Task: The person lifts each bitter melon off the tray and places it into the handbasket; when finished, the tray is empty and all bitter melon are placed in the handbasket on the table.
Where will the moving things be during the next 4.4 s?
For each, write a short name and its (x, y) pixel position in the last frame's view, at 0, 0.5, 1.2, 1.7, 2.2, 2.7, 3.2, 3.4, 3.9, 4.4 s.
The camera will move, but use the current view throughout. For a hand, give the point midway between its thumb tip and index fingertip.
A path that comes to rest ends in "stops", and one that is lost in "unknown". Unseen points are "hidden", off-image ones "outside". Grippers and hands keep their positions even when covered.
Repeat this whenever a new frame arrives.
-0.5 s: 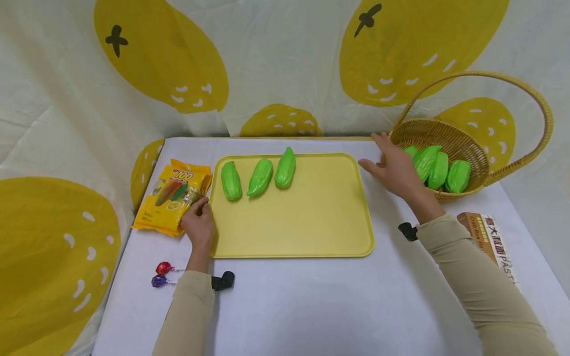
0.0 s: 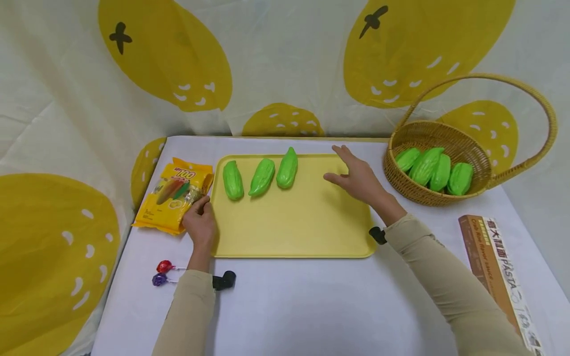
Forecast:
green bitter melon: (287, 169) (287, 169) (287, 169) (287, 169) (287, 168) (289, 169) (293, 166) (298, 164) (325, 156) (373, 150)
right hand: (335, 160) (309, 169) (288, 169) (284, 169) (287, 170) (289, 171) (293, 169) (299, 168) (326, 160) (375, 153)

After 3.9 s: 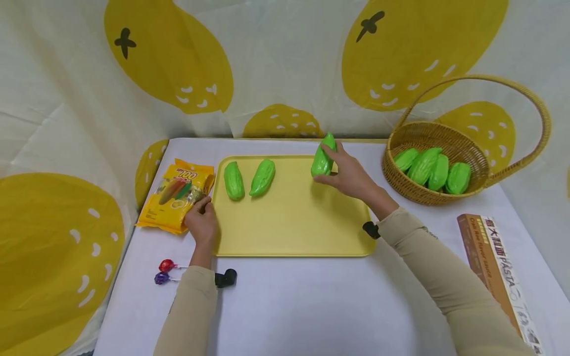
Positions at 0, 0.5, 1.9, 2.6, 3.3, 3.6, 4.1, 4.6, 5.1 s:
green bitter melon: (324, 156) (372, 150) (418, 155) (414, 154) (413, 156) stops
right hand: (325, 160) (373, 152) (418, 153) stops

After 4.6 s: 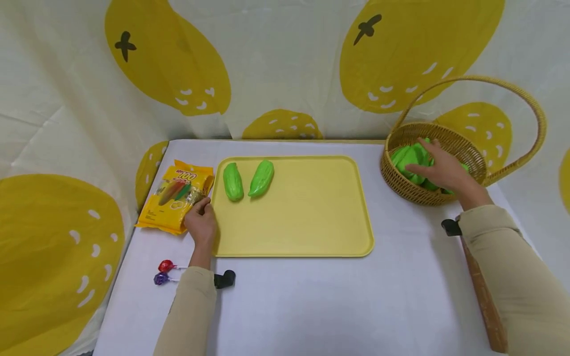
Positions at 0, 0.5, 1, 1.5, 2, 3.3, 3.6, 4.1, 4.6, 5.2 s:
green bitter melon: (262, 179) (262, 179) (262, 179) (262, 179) (262, 179) (262, 178) (264, 177) (276, 173) (306, 165) (354, 159)
right hand: (419, 150) (383, 141) (299, 169) (262, 178) (254, 180) (261, 181) (263, 179) (275, 175) (305, 170) (355, 160)

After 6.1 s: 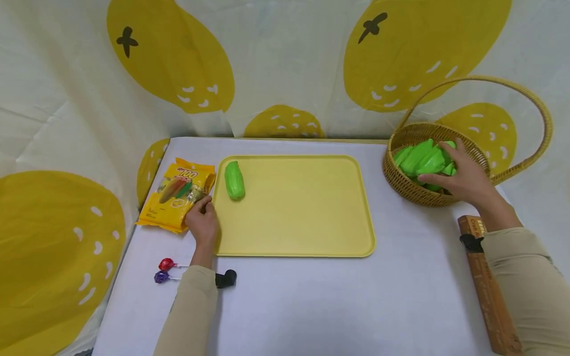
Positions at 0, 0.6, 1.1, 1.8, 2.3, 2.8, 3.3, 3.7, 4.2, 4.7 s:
green bitter melon: (436, 161) (437, 167) (434, 167) (432, 168) (432, 169) stops
right hand: (437, 158) (445, 163) (442, 163) (442, 164) (439, 163) (415, 152) (364, 150) (323, 152) (276, 166) (249, 175)

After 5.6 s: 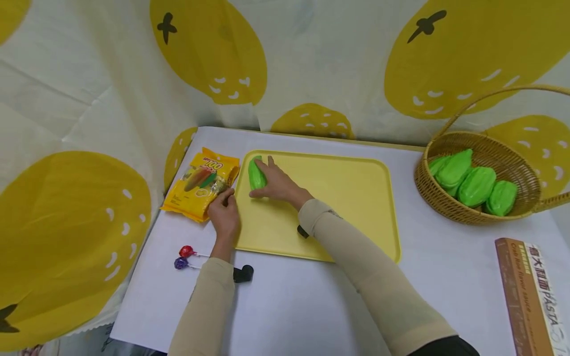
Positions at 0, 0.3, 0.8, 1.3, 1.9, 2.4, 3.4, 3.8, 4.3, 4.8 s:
green bitter melon: (256, 175) (256, 175) (259, 174) (278, 172) (349, 163) (415, 163) (510, 188) (504, 189) stops
right hand: (257, 176) (257, 176) (260, 176) (281, 176) (353, 167) (424, 166) (524, 179) (509, 191) (507, 187) (506, 187)

